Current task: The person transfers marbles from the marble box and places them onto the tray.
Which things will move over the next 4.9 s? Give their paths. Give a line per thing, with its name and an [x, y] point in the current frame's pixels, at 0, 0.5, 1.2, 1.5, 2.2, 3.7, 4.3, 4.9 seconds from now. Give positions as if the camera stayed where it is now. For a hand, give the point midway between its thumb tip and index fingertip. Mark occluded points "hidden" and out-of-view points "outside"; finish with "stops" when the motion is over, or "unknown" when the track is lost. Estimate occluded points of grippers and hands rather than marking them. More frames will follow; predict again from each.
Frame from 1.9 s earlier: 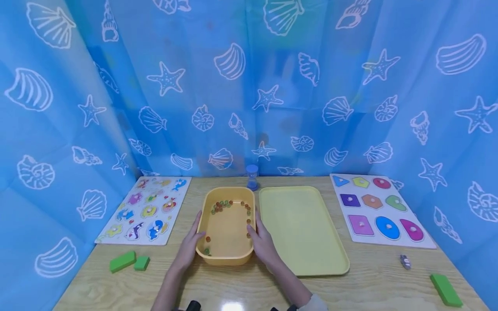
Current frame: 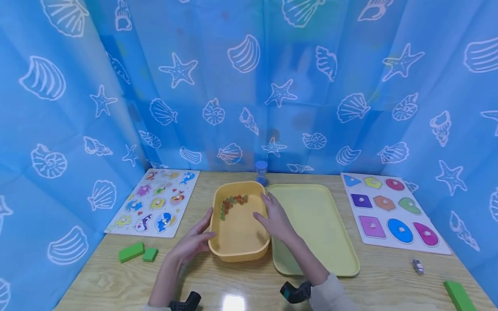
green marble: hidden hidden [224, 209] [238, 190] [292, 211] hidden [278, 258] [278, 258]
green marble: hidden hidden hidden hidden hidden [242, 194] [301, 205] hidden
right hand: [259, 200] [232, 203] [231, 208] [243, 190] [290, 200] [248, 195] [301, 202] [245, 189]

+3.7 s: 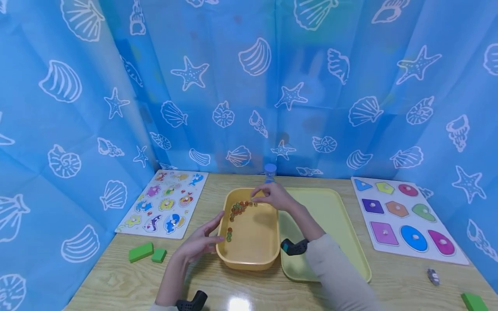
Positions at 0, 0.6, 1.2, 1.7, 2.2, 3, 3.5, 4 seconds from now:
green marble: [251, 197] [311, 209] hidden hidden hidden [286, 256] stops
green marble: hidden hidden hidden hidden [235, 211] [310, 210] hidden hidden
right hand: [257, 197] [310, 206] [254, 192] [239, 213] [240, 209] [309, 204] [282, 202] [279, 203]

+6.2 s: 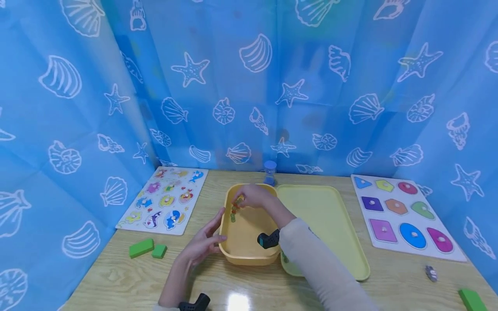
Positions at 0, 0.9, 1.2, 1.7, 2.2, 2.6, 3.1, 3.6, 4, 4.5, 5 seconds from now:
red marble: hidden [246, 189] [302, 194] [310, 201] [308, 280] stops
green marble: hidden hidden hidden hidden hidden hidden [231, 210] [280, 192] [306, 205] hidden hidden
right hand: [240, 202] [252, 189] [300, 192] [303, 195] [249, 189] [236, 206] [236, 207] [282, 191] [306, 201] [261, 187] [233, 209]

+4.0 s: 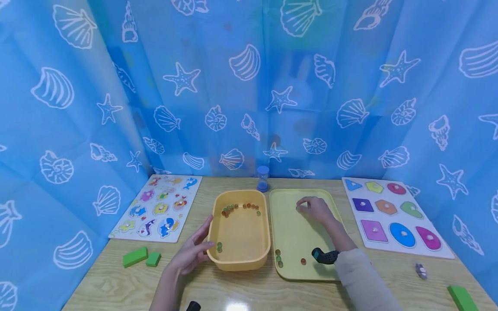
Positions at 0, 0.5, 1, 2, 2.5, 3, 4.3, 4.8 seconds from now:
green marble: [298, 207] hidden hidden [276, 248] stops
red marble: hidden hidden [222, 217] [291, 204] [284, 224] [277, 244] stops
small glass marble: hidden hidden hidden hidden hidden [228, 208] [297, 204] hidden
right hand: [299, 203] [253, 191] [227, 213] [291, 201] [275, 192] [233, 207] [296, 201] [283, 191]

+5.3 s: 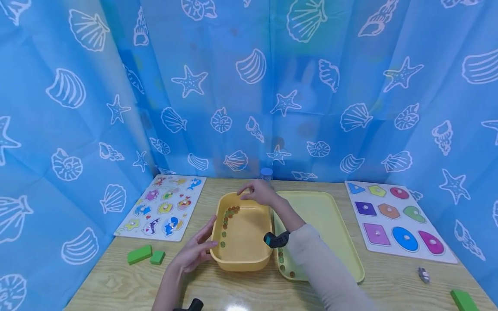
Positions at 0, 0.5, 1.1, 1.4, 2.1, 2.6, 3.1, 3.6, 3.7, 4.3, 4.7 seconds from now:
red marble: hidden [226, 214] [234, 201] [280, 198] [354, 253] stops
red marble: hidden hidden hidden hidden hidden hidden [227, 218] [260, 195] [275, 196] [302, 215] [302, 215]
right hand: [244, 195] [232, 214] [241, 200] [282, 197] [279, 194] [232, 206] [232, 218] [263, 194] [277, 195] [292, 200] [242, 199]

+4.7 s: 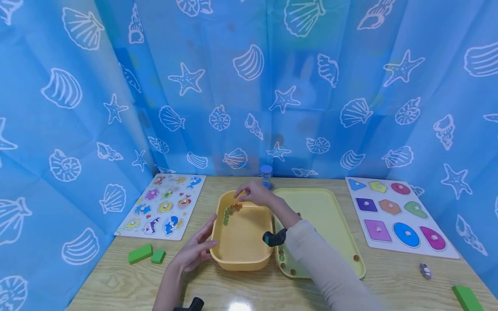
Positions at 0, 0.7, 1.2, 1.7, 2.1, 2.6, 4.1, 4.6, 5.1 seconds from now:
green marble: hidden [227, 212] [283, 193] [302, 211] hidden hidden hidden hidden hidden
right hand: [241, 197] [233, 210] [284, 192] [298, 201] [246, 198] [230, 216] [250, 192] [235, 208] [241, 200]

